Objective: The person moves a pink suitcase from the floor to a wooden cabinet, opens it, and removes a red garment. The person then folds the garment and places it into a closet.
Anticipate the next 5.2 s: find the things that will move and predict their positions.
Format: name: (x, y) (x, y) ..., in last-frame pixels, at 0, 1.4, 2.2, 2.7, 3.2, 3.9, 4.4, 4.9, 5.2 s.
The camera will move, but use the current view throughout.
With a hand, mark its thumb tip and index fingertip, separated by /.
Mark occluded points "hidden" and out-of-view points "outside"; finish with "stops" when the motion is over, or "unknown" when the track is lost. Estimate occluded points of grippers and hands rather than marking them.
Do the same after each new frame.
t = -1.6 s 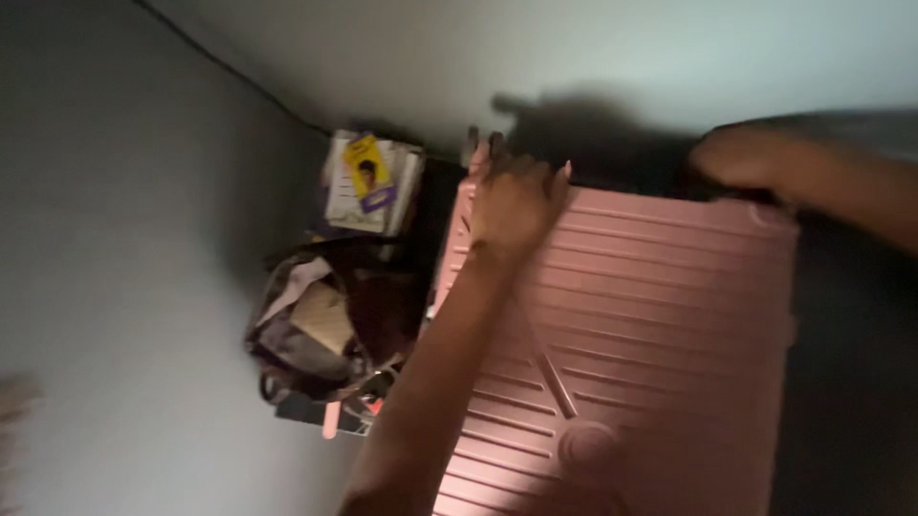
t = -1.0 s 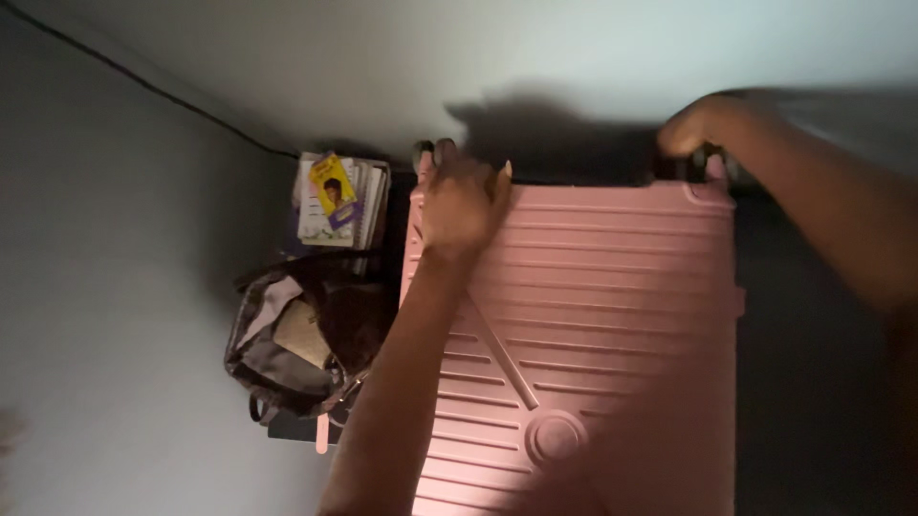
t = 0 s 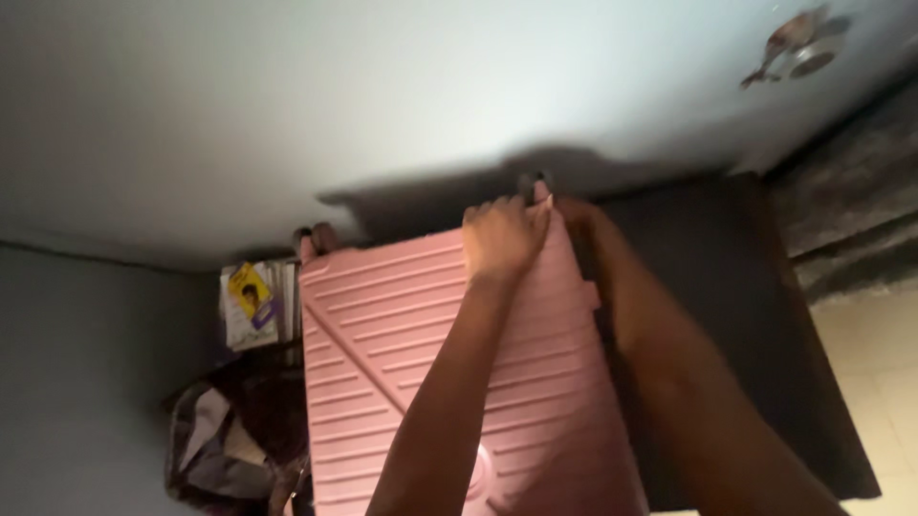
pink hard-shell suitcase: (462, 423) (462, 423) (462, 423) (462, 423) (462, 423) (462, 423) (480, 453) (516, 485) (523, 512)
left hand: (547, 204)/(521, 215) (569, 189)/(521, 193) (558, 187)/(527, 200) (555, 187)/(532, 210) (602, 308)/(559, 242) (391, 503)/(332, 455) (332, 504)/(345, 451) outside/(359, 507) outside
right hand: (533, 213)/(537, 230) (550, 215)/(551, 224) (582, 246)/(580, 249) (596, 304)/(593, 300) (617, 323)/(606, 309) (397, 510)/(388, 467) outside outside outside

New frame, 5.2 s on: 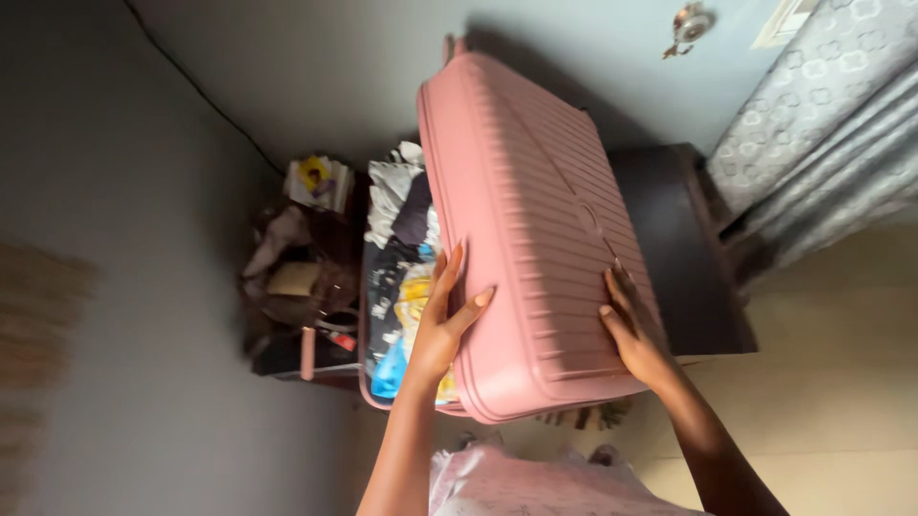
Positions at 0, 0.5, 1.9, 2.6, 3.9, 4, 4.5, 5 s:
pink hard-shell suitcase: (516, 251) (552, 243) (557, 273) (588, 270) (573, 264) stops
red garment: hidden (513, 351) (513, 351) (513, 351) (513, 351) (513, 351) (506, 333) (521, 332)
yellow and white patterned garment: (415, 304) (415, 304) (415, 304) (415, 304) (415, 304) (460, 297) (434, 296) (443, 287)
left hand: (490, 299)/(462, 247) (670, 267)/(649, 201) (796, 372)/(824, 313) (665, 366)/(630, 330) (505, 333)/(481, 273) (498, 337)/(488, 276) (388, 288)/(394, 290) (431, 292)/(431, 287)
right hand: (605, 311)/(613, 272) (722, 295)/(693, 290) (806, 279)/(778, 287) (790, 287)/(781, 238) (518, 267)/(533, 223) (517, 292)/(512, 252) (545, 289)/(537, 277) (590, 312)/(592, 312)

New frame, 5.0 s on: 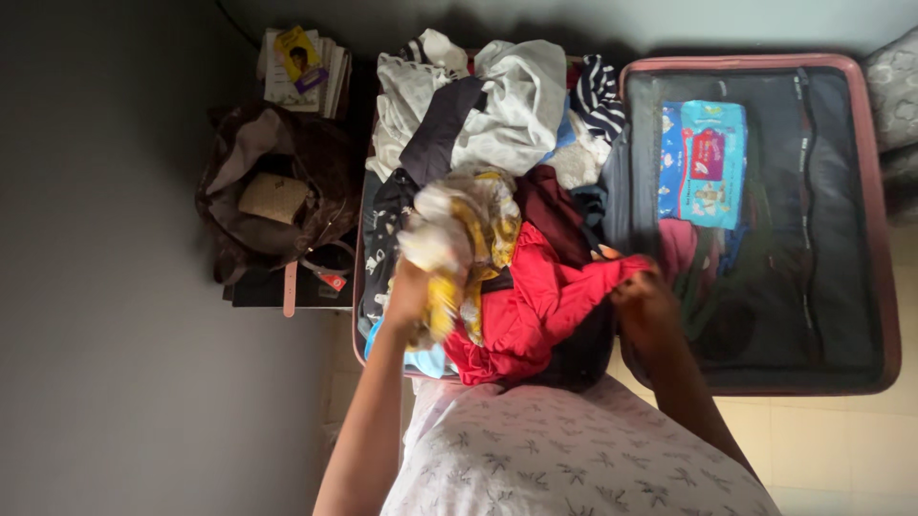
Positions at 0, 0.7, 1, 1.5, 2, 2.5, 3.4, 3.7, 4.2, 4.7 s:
red garment: (538, 308) (756, 319) (872, 343) (774, 337) (840, 351) (830, 281) (712, 321) (693, 299) (709, 307) (803, 339)
yellow and white patterned garment: (456, 247) (484, 296) stops
left hand: (442, 254)/(440, 241) (635, 302)/(624, 263) (638, 267)/(629, 238) (668, 186)/(690, 174) (665, 182)/(665, 178) (612, 261)/(630, 254) (586, 250)/(582, 246) (594, 239)/(561, 232) (599, 280)/(575, 277) (660, 276)/(656, 234)
right hand: (621, 298)/(624, 298) outside/(911, 310) outside outside/(886, 309) outside outside (835, 344)/(842, 331) (806, 314)/(832, 306) (784, 362)/(817, 336) (895, 377)/outside

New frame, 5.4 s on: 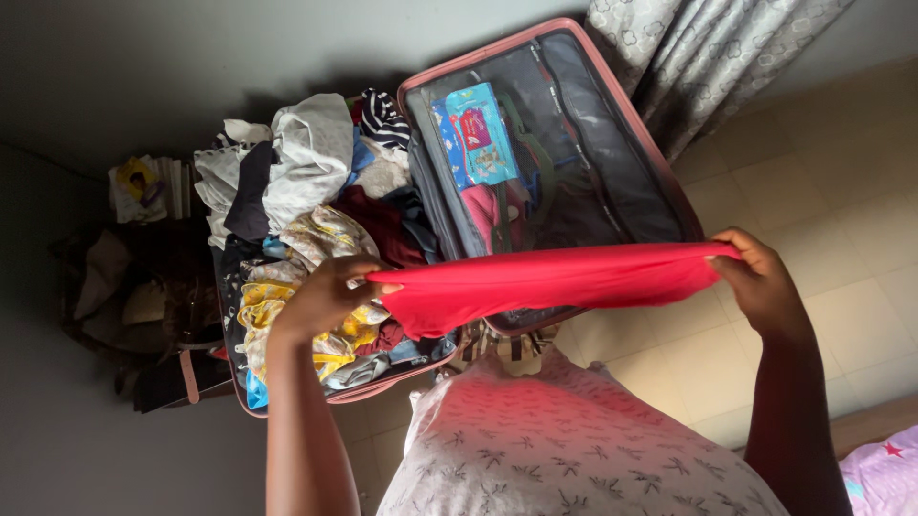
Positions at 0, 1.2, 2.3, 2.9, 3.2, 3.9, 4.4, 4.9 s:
red garment: (545, 280) (522, 257) (511, 255) (517, 277) (616, 278) outside outside outside
left hand: (381, 290)/(385, 282) (434, 202)/(449, 212) (547, 268)/(535, 214) (520, 257)/(524, 254) (631, 259)/(623, 244) outside outside outside
right hand: (712, 257)/(708, 252) (598, 249)/(599, 202) (551, 269)/(547, 239) (531, 286)/(528, 278) (646, 294)/(633, 272) outside outside outside

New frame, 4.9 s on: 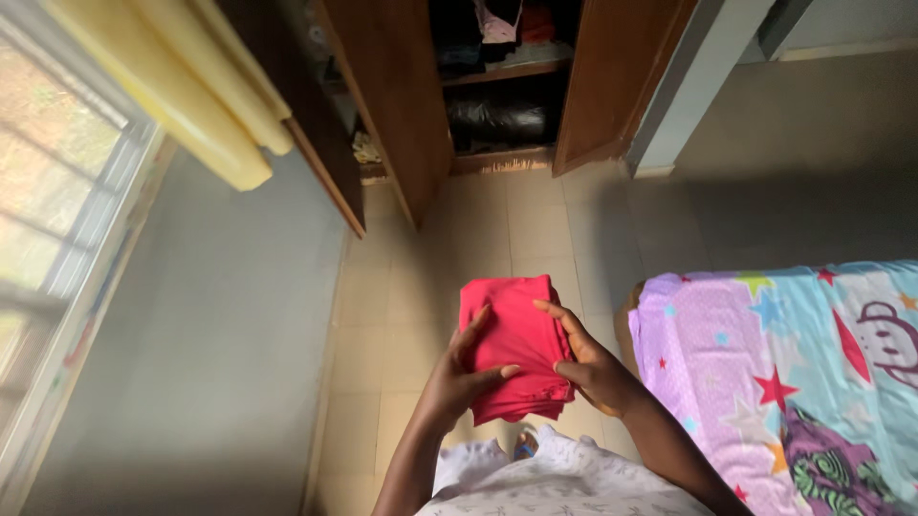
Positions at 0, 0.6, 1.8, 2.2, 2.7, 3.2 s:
red garment: (514, 347) (485, 110) outside outside outside outside
brown wooden closet door: (620, 79) (620, 79) (620, 79) outside outside outside
left hand: (515, 372)/(489, 309) (481, 125)/(473, 87) outside outside outside outside
right hand: (555, 372)/(536, 304) (512, 131)/(508, 86) (573, 5)/outside outside outside outside

